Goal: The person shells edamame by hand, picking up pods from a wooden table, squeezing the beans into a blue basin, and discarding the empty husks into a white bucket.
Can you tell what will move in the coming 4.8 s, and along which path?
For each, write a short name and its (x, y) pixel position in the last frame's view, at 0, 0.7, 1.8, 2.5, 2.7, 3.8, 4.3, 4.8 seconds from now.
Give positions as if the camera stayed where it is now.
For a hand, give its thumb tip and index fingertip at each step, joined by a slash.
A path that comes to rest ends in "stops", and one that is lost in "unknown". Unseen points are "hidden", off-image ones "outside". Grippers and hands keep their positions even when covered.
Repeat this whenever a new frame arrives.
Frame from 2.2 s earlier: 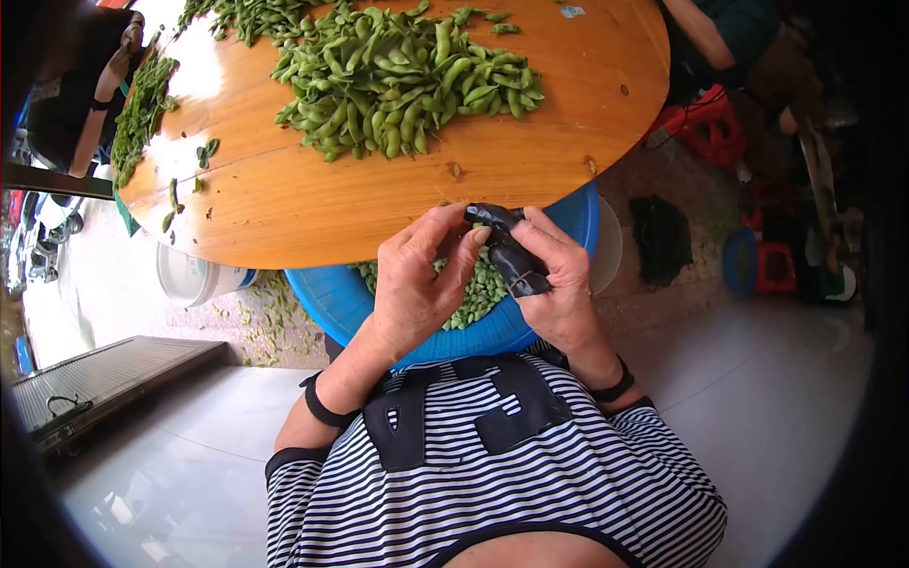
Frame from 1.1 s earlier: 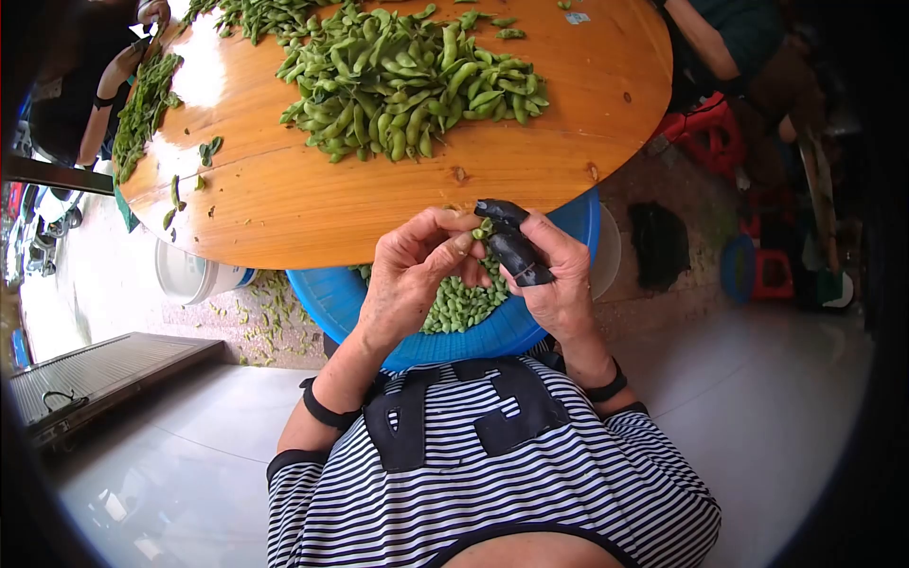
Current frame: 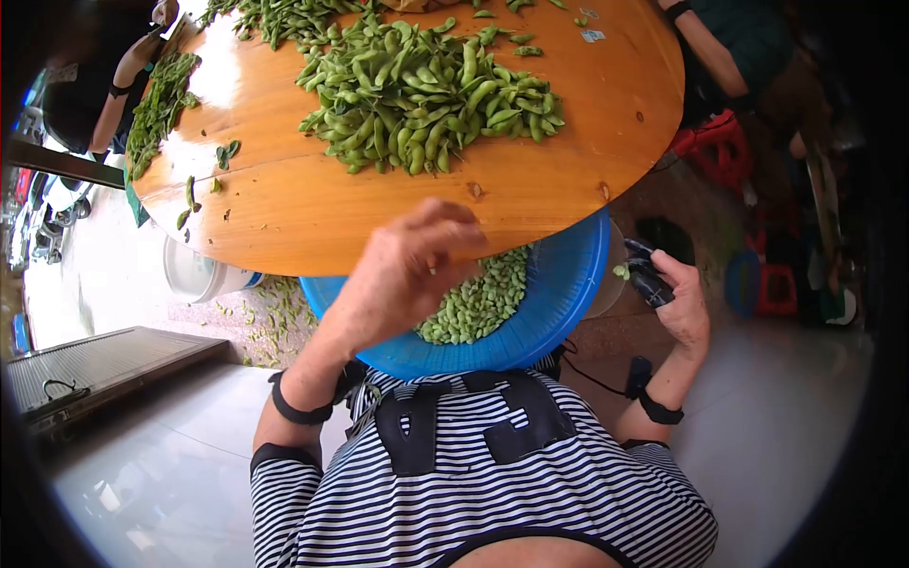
green edamame pod: hidden (454, 191) (497, 239) (491, 240) (494, 244) hidden hidden hidden
left hand: (470, 267)/(482, 247) (448, 209)/(441, 199) (491, 251)/(484, 248) (489, 251)/(486, 247) (477, 241)/(485, 250) (445, 174)/(435, 160) (426, 176)/(420, 164) (478, 233)/(478, 228)
right hand: (638, 281)/(632, 253) (534, 251)/(514, 219) (535, 268)/(511, 248) (523, 281)/(509, 249) (525, 283)/(509, 255) (671, 280)/(671, 255) (572, 253)/(562, 226) (531, 254)/(507, 231)

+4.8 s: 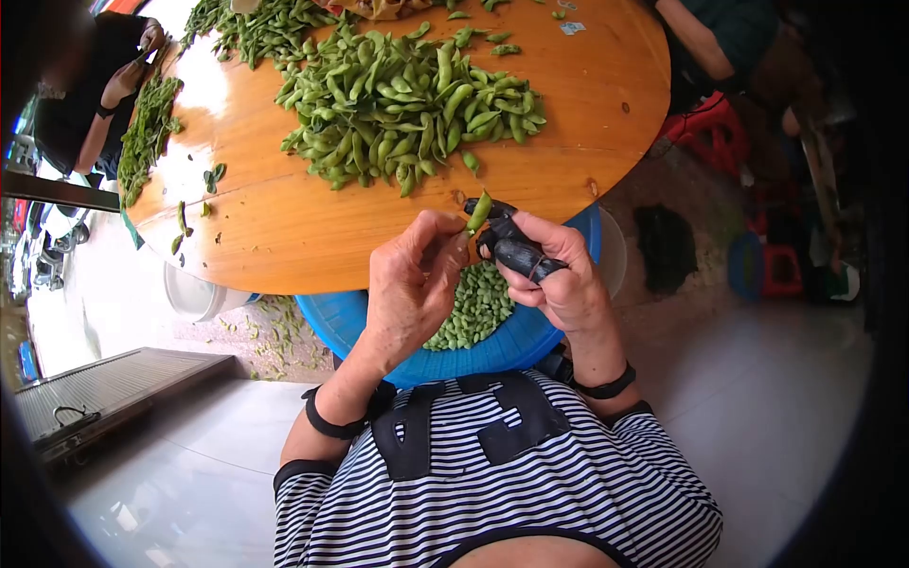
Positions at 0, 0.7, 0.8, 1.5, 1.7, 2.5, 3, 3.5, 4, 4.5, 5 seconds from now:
green edamame pod: (479, 213) (485, 242) (481, 237) (465, 227) (479, 234) hidden hidden hidden hidden hidden hidden
short green edamame pod: (470, 162) (470, 162) (470, 162) (470, 162) (470, 162) (482, 199) (489, 222) (481, 244) (482, 252) (483, 260) hidden
green edamame pod: (408, 183) (408, 183) (408, 183) (408, 183) (408, 183) (408, 183) (408, 183) (408, 183) (408, 183) (408, 183) (429, 204)
left hand: (462, 242)/(461, 237) (498, 259)/(472, 247) (491, 256)/(471, 248) (469, 236)/(488, 220) (476, 242)/(496, 238) (458, 173)/(477, 149) (477, 231)/(472, 233) (468, 247)/(466, 265) (477, 270)/(465, 268) (468, 283)/(485, 253) (411, 196)/(403, 185)
right hand: (517, 259)/(490, 239) (517, 285)/(498, 252) (521, 282)/(508, 252) (496, 282)/(496, 241) (517, 270)/(504, 250) (652, 265)/(645, 238) (531, 251)/(500, 222) (519, 263)/(491, 246) (521, 296)/(504, 265) (516, 295)/(509, 262) (659, 264)/(656, 244)

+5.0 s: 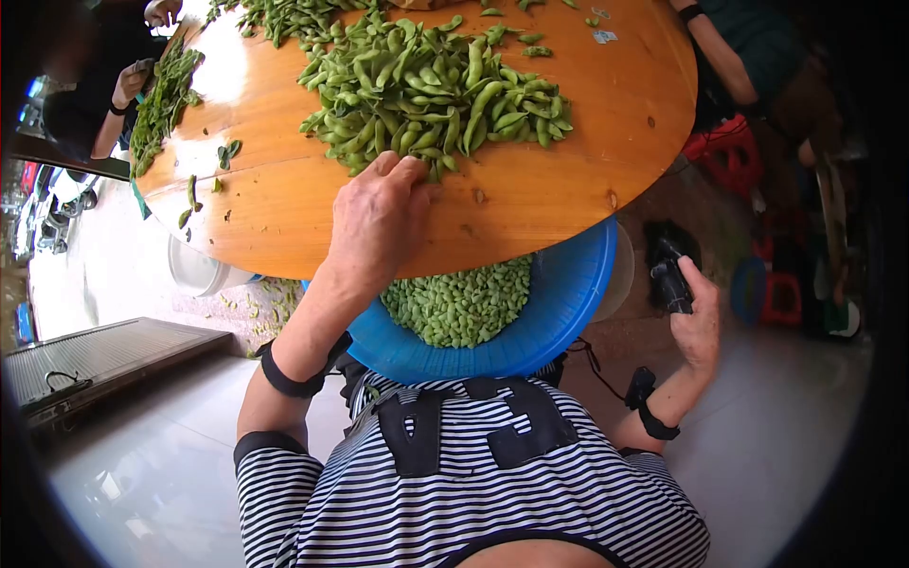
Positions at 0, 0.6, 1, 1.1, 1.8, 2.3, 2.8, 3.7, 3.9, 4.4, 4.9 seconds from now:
green edamame pod: (448, 201) (474, 231) (480, 257) (482, 259) (474, 259) hidden hidden hidden hidden hidden hidden
green edamame pod: hidden hidden hidden hidden hidden (445, 163) (504, 232) (499, 251) (489, 252) (497, 238) (501, 225)
left hand: (431, 191)/(424, 178) (474, 245)/(462, 234) (470, 261)/(458, 242) (469, 262)/(460, 241) (475, 263)/(497, 232) (422, 155)/(442, 142) (495, 244)/(500, 242) (499, 265)/(494, 269) (498, 260)/(484, 266) (495, 252)/(518, 237) (495, 247)/(497, 254)
right hand: (670, 283)/(669, 263) (516, 288)/(484, 256) (524, 286)/(495, 259) (526, 289)/(497, 261) (509, 310)/(507, 269) (671, 283)/(670, 264) (543, 279)/(528, 243) (535, 293)/(511, 262) (518, 292)/(504, 254) (520, 286)/(518, 242) (550, 258)/(531, 238)

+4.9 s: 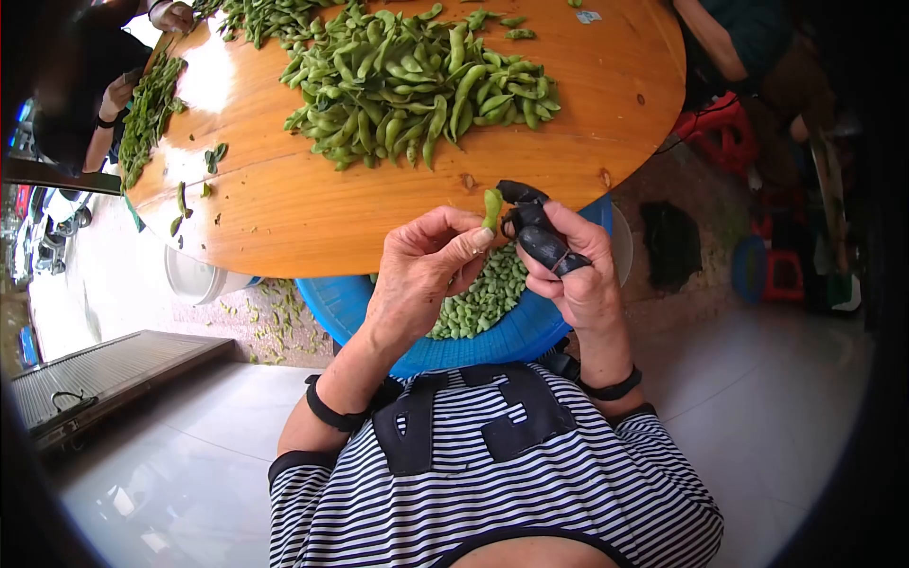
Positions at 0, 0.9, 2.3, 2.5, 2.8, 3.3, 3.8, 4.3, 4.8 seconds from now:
green edamame pod: (491, 209) (494, 242) hidden hidden hidden hidden hidden hidden hidden
green edamame pod: hidden hidden hidden hidden hidden (434, 190) (480, 214) (480, 238) (481, 237)
left hand: (487, 232)/(490, 238) (493, 266)/(470, 271) (255, 234)/(228, 201) (233, 157)/(223, 184) (337, 140)/(331, 129) (421, 205)/(422, 194) (467, 230)/(464, 228) (495, 255)/(477, 240) (474, 228)/(487, 260)
right hand: (544, 239)/(523, 220) (531, 300)/(506, 268) (684, 248)/(690, 219) (682, 233)/(689, 208) (677, 234)/(681, 213) (538, 255)/(514, 219) (531, 251)/(491, 219) (526, 275)/(494, 238) (523, 270)/(503, 239)

